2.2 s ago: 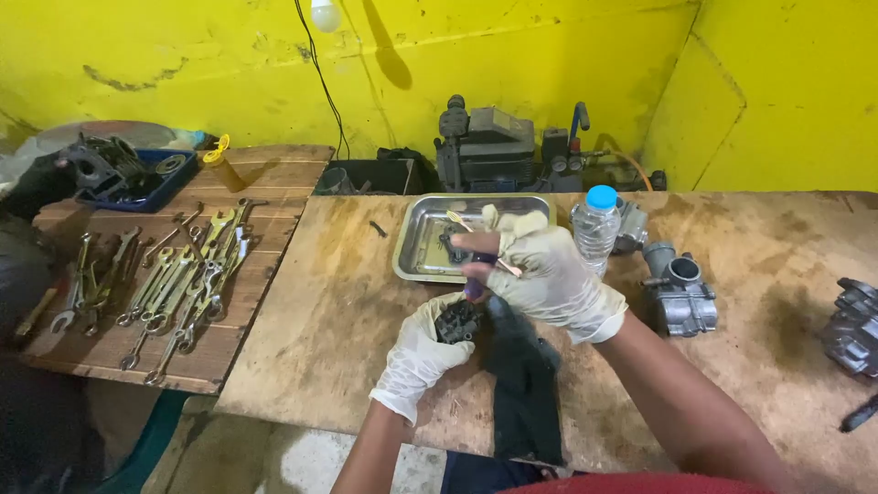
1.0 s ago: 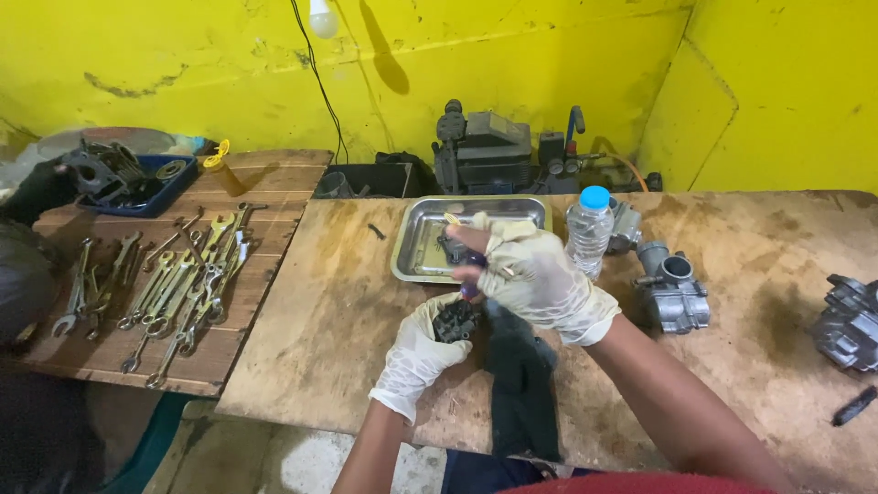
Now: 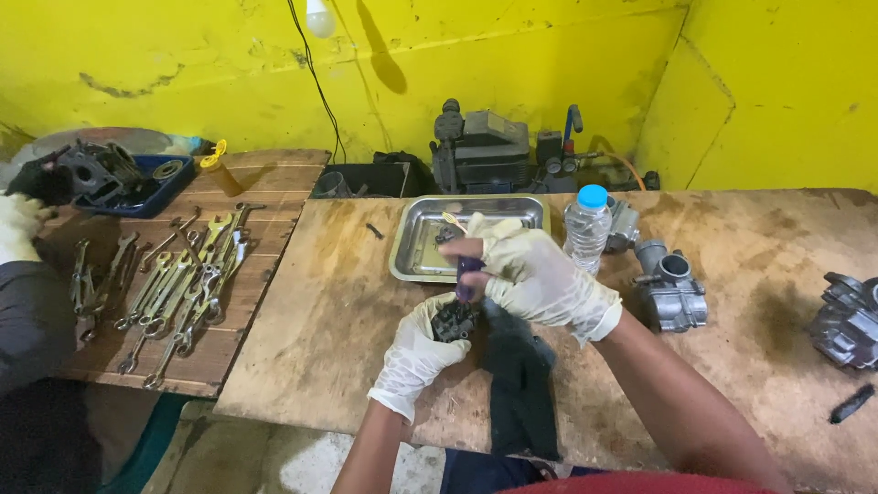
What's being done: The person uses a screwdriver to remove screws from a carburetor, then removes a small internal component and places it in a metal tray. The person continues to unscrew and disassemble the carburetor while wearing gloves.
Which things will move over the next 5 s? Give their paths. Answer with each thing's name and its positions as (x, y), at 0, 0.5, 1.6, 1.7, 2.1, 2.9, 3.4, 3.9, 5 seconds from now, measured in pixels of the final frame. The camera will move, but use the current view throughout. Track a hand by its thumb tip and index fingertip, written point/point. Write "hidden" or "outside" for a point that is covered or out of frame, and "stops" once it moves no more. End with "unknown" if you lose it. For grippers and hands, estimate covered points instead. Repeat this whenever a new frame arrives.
purple-handled screwdriver with red collar: (466, 283) (469, 278) (483, 259) stops
right hand: (459, 277)/(440, 245) (447, 278)/(440, 243) (482, 238)/(482, 218) (487, 237)/(485, 216) (483, 238)/(481, 221) (480, 239)/(476, 221) (485, 232)/(483, 209) (485, 240)/(482, 212) (473, 237)/(466, 212)

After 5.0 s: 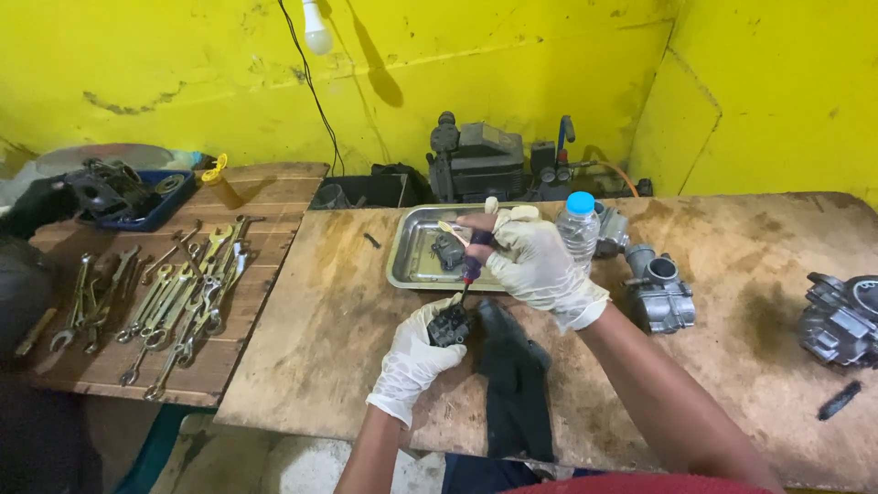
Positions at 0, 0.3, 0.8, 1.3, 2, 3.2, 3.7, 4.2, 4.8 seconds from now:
small dark grey carburetor body: (449, 327) (449, 326) (449, 325) (451, 326) (452, 329) (450, 326) (447, 327) (459, 343) (476, 358)
purple-handled screwdriver with red collar: (473, 265) (474, 267) (473, 262) (478, 270) (483, 283) (475, 284) (465, 298) (535, 344) (555, 370)
left hand: (470, 348)/(455, 308) (470, 351)/(456, 306) (468, 349)/(456, 299) (473, 347)/(459, 305) (473, 352)/(459, 305) (469, 352)/(457, 303) (471, 352)/(458, 305) (468, 356)/(464, 305) (481, 359)/(486, 316)
right hand: (464, 244)/(457, 220) (463, 248)/(461, 234) (467, 201)/(488, 239) (477, 207)/(473, 257) (498, 217)/(491, 269) (498, 233)/(480, 274) (474, 284)/(477, 276) (587, 360)/(576, 348) (585, 379)/(564, 355)

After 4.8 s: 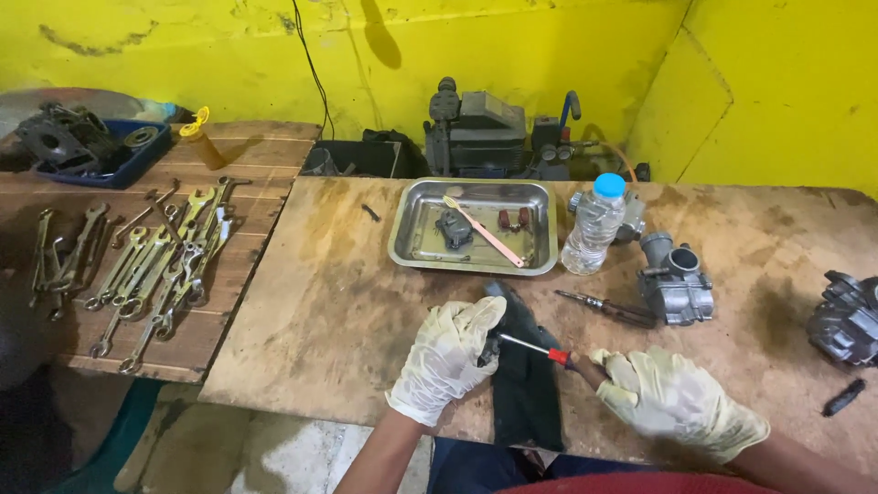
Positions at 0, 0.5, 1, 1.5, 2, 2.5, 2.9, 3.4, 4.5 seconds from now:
small dark grey carburetor body: (487, 344) (492, 346) (493, 342) (487, 339) (470, 324) (469, 325) stops
purple-handled screwdriver with red collar: (569, 360) (575, 364) (574, 363) (572, 363) (573, 337) (573, 336) (572, 335) (573, 334) (577, 313)
left hand: (491, 345)/(501, 301) (488, 347)/(509, 306) (489, 348)/(512, 304) (491, 340)/(501, 304) (481, 342)/(475, 286) (484, 354)/(465, 276) (487, 357)/(462, 277) (488, 361)/(456, 277) (480, 364)/(446, 280)
right hand: (600, 370)/(581, 345) (600, 379)/(574, 349) (591, 381)/(581, 355) (589, 379)/(578, 346) (597, 370)/(581, 332) (588, 372)/(587, 345) (582, 365)/(586, 339) (577, 369)/(589, 338) (565, 319)/(572, 306)

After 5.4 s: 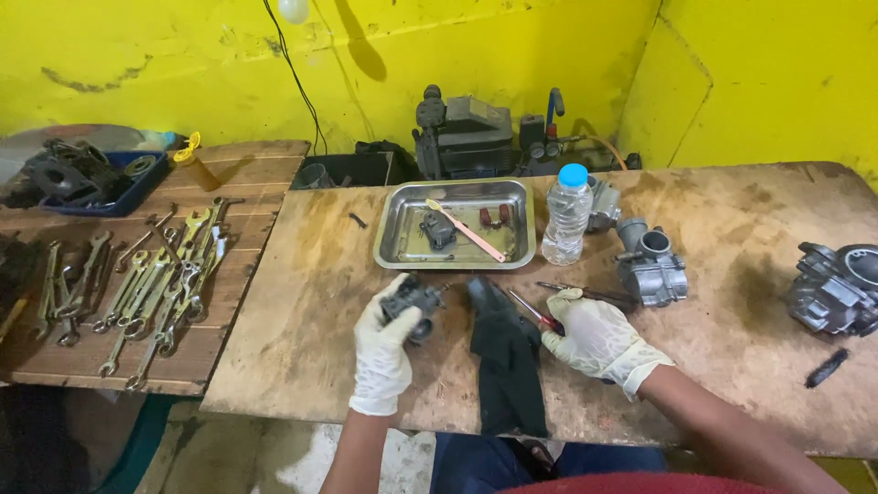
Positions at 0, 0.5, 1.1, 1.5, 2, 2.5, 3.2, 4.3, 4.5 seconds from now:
small dark grey carburetor body: (410, 306) (378, 309) (355, 317) (346, 320) (345, 322) (357, 309) (389, 313) (430, 327) (432, 326)
left hand: (416, 306)/(403, 281) (351, 292)/(391, 283) (339, 312)/(382, 294) (337, 325)/(372, 297) (328, 334)/(371, 297) (327, 308)/(375, 282) (356, 325)/(377, 290) (461, 346)/(429, 291) (460, 344)/(429, 290)

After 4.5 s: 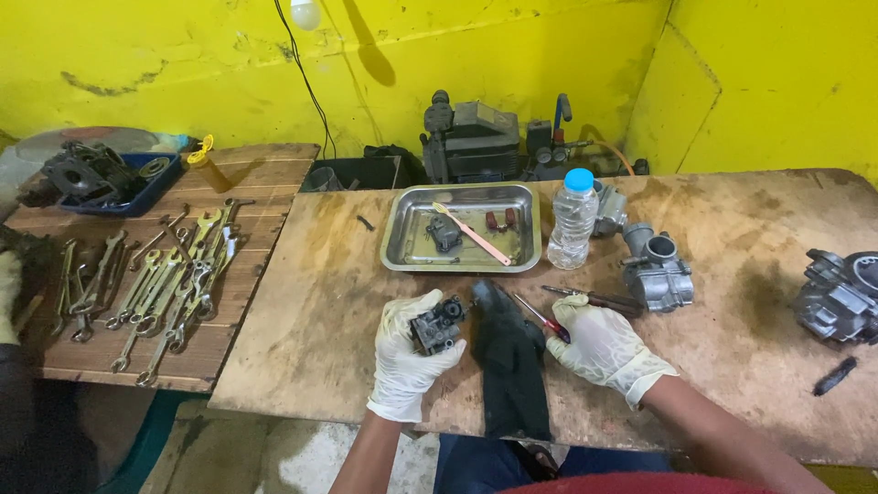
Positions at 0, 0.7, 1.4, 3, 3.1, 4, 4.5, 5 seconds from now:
purple-handled screwdriver with red collar: (557, 329) (566, 316) (582, 305) (540, 343) (552, 343) (518, 358) (518, 369) (521, 389)
left hand: (464, 345)/(434, 291) (463, 318)/(435, 311) (469, 350)/(434, 286) (538, 364)/(517, 314) (543, 369)/(545, 333) (507, 381)/(521, 350) (507, 390)/(514, 371) (504, 403)/(512, 393)
right hand: (549, 339)/(565, 326) (559, 309)/(556, 303) (583, 288)/(587, 280) (564, 329)/(558, 328) (571, 331)/(564, 325) (618, 327)/(618, 296) (620, 341)/(597, 354) (569, 365)/(566, 365)

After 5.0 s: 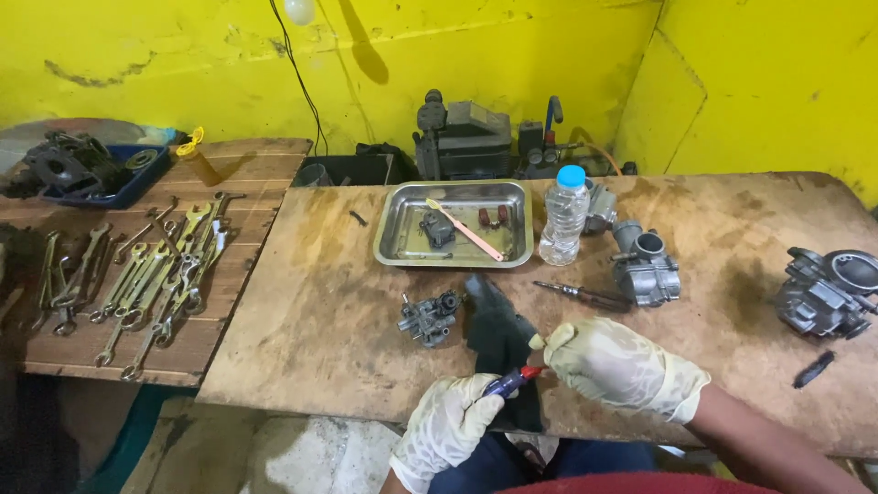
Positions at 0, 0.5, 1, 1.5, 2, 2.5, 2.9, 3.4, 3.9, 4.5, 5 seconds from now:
purple-handled screwdriver with red collar: (513, 381) (515, 388) (499, 379) (493, 289) (458, 293) (453, 295) (450, 304) (415, 282) (407, 264) (411, 256) (413, 260)
left hand: (498, 395)/(505, 385) (503, 392)/(513, 395) (501, 395)/(498, 346) (365, 283)/(380, 251) (388, 297)/(400, 264) (389, 302)/(401, 270) (422, 322)/(422, 279) (446, 329)/(428, 277) (443, 331)/(428, 291) stops
right hand: (560, 358)/(557, 358) (543, 382)/(517, 367) (519, 379)/(502, 352) (471, 311)/(521, 215) (444, 304)/(483, 246) (440, 302)/(482, 251) (443, 312)/(463, 272) (420, 278)/(400, 248) (397, 255)/(377, 221) (409, 250)/(388, 220) (411, 253)/(394, 227)

